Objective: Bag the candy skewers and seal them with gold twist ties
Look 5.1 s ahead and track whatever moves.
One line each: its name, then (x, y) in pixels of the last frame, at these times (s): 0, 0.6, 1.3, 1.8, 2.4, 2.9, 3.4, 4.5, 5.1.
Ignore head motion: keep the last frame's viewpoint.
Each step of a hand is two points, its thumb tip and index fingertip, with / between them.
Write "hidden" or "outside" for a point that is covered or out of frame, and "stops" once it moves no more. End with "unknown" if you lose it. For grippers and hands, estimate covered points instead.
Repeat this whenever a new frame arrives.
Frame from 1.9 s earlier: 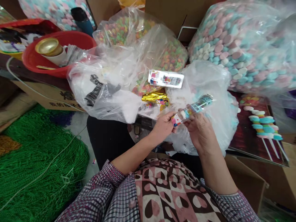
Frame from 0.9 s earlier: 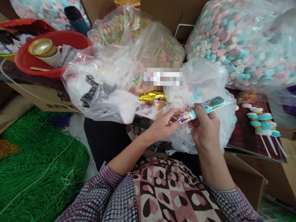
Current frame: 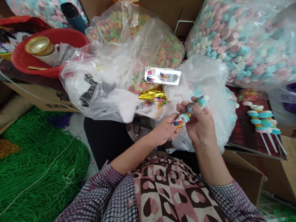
pastel candy skewer: (192, 110) (192, 109) (195, 103) (193, 109) (185, 108) (194, 114) (193, 109) (141, 82) (127, 86)
clear printed candy sleeve: (191, 110) (190, 110) (194, 105) (194, 107) (186, 106) (196, 112) (195, 107) (141, 79) (126, 84)
left hand: (186, 125)/(181, 122) (186, 122)/(181, 119) (182, 125)/(184, 124) (188, 122)/(178, 130) (189, 122)/(176, 130) (188, 128)/(188, 127) (187, 125)/(182, 132) (143, 95)/(143, 103) (133, 92)/(136, 100)
right hand: (197, 101)/(194, 99) (195, 107)/(190, 99) (186, 114)/(183, 103) (192, 110)/(184, 100) (180, 111)/(178, 104) (191, 116)/(185, 106) (191, 107)/(186, 102) (158, 90)/(154, 89) (157, 93)/(156, 96)

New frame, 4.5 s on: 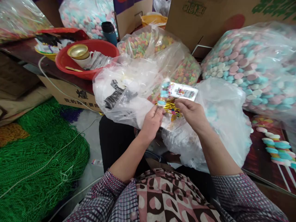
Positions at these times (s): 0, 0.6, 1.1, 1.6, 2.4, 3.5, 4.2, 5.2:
pastel candy skewer: (164, 94) (149, 96) (168, 96) (170, 100) (192, 110) (181, 104) (197, 104) (178, 112)
clear printed candy sleeve: (164, 92) (149, 94) (168, 94) (170, 98) (193, 109) (182, 102) (198, 103) (179, 112)
gold twist tie: hidden hidden (170, 111) (170, 114) (181, 124) (175, 116) (182, 118) hidden
left hand: (164, 106)/(162, 113) (154, 101)/(155, 109) (168, 108)/(167, 114) unknown
right hand: (177, 103)/(173, 102) (172, 105)/(170, 107) (173, 111)/(171, 110) (173, 114)/(171, 112) (182, 123)/(176, 117) (178, 116)/(177, 118) (180, 117)/(184, 124) (185, 113)/(183, 114)

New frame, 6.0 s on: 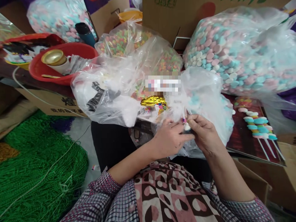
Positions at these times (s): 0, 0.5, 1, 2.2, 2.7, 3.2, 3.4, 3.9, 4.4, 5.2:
clear printed candy sleeve: hidden hidden hidden (172, 107) (175, 114) (184, 120) (180, 117) (178, 114) (183, 119) (185, 126)
pastel candy skewer: hidden hidden hidden hidden hidden hidden hidden (251, 125) (238, 123) (208, 132)
left hand: (187, 136)/(192, 137) (152, 108)/(152, 108) (151, 104)/(151, 106) (170, 108)/(167, 107) (171, 107)/(166, 116) (177, 115)/(171, 122) (176, 114)/(171, 120) (173, 113)/(171, 115) (174, 116)/(175, 120) (180, 122)/(178, 125)

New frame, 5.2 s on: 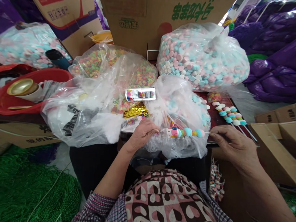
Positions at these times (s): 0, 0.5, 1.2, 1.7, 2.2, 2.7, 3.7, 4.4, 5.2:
clear printed candy sleeve: (166, 132) (163, 135) (161, 133) (161, 136) (146, 119) (120, 90) (119, 103) (123, 104) (127, 110)
pastel candy skewer: (187, 133) (178, 137) (177, 135) (173, 136) (161, 128) (145, 116) (140, 117) (135, 114) (132, 113)
left hand: (159, 130)/(160, 132) (161, 131)/(159, 134) (159, 131)/(158, 130) (163, 143)/(161, 139) (164, 128)/(171, 124) (131, 99)/(139, 95) (123, 100)/(133, 101) (134, 105)/(141, 115) (138, 107)/(139, 118)
right hand: (211, 132)/(209, 134) (199, 139)/(197, 137) (195, 139)/(193, 139) (190, 140)/(189, 141) (174, 132)/(173, 137) (159, 128)/(157, 133) (157, 131)/(158, 130) (149, 134)/(148, 135) (148, 135)/(147, 139)

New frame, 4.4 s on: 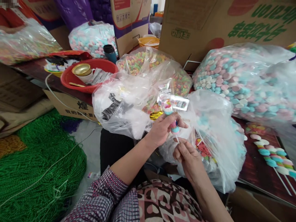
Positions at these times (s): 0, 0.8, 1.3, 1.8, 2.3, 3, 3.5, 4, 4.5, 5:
clear printed candy sleeve: (166, 106) (165, 112) (165, 118) (166, 113) (172, 106) (181, 113) (188, 114) (182, 114) (184, 118) (189, 119)
pastel candy skewer: (171, 119) (166, 116) (166, 120) (166, 115) (173, 109) (180, 115) (187, 115) (182, 115) (184, 119) (188, 120)
left hand: (179, 110)/(179, 122) (179, 113)/(174, 124) (165, 103)/(170, 106) (173, 109)/(174, 115) (182, 122)/(177, 124) (184, 124)/(179, 129) (182, 124)/(180, 121) (181, 127)/(179, 126) (181, 129)/(185, 123) (181, 127)/(178, 126)
right hand: (178, 143)/(174, 143) (175, 143)/(171, 146) (178, 146)/(173, 149) (173, 140)/(167, 137) (179, 135)/(174, 136) (186, 124)/(182, 122) (185, 130)/(181, 130) (186, 129)/(185, 125) (185, 129)/(182, 128) (183, 134)/(181, 135)

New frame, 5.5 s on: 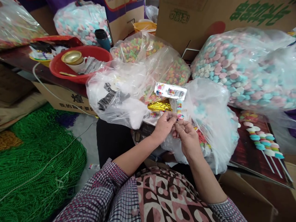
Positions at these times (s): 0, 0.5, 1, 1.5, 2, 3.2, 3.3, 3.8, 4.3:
clear printed candy sleeve: (179, 110) (179, 110) (177, 110) (173, 109) (175, 108) (177, 109) (178, 110) (181, 107) (179, 107)
pastel candy skewer: (179, 111) (179, 111) (177, 110) (173, 109) (175, 108) (177, 109) (178, 109) (180, 105) (179, 105)
left hand: (177, 117)/(176, 116) (176, 119)/(178, 119) (180, 122)/(177, 119) (176, 121)/(177, 117) (173, 117)/(176, 112) (179, 115)/(176, 121) (180, 116)/(176, 122) (178, 110)/(177, 116) (187, 120)/(182, 105)
right hand: (176, 124)/(178, 123) (178, 124)/(178, 122) (185, 118)/(185, 116) (181, 122)/(179, 122) (175, 125)/(173, 129) (178, 125)/(178, 119) (179, 125)/(177, 121) (181, 124)/(178, 129) (184, 121)/(180, 122)

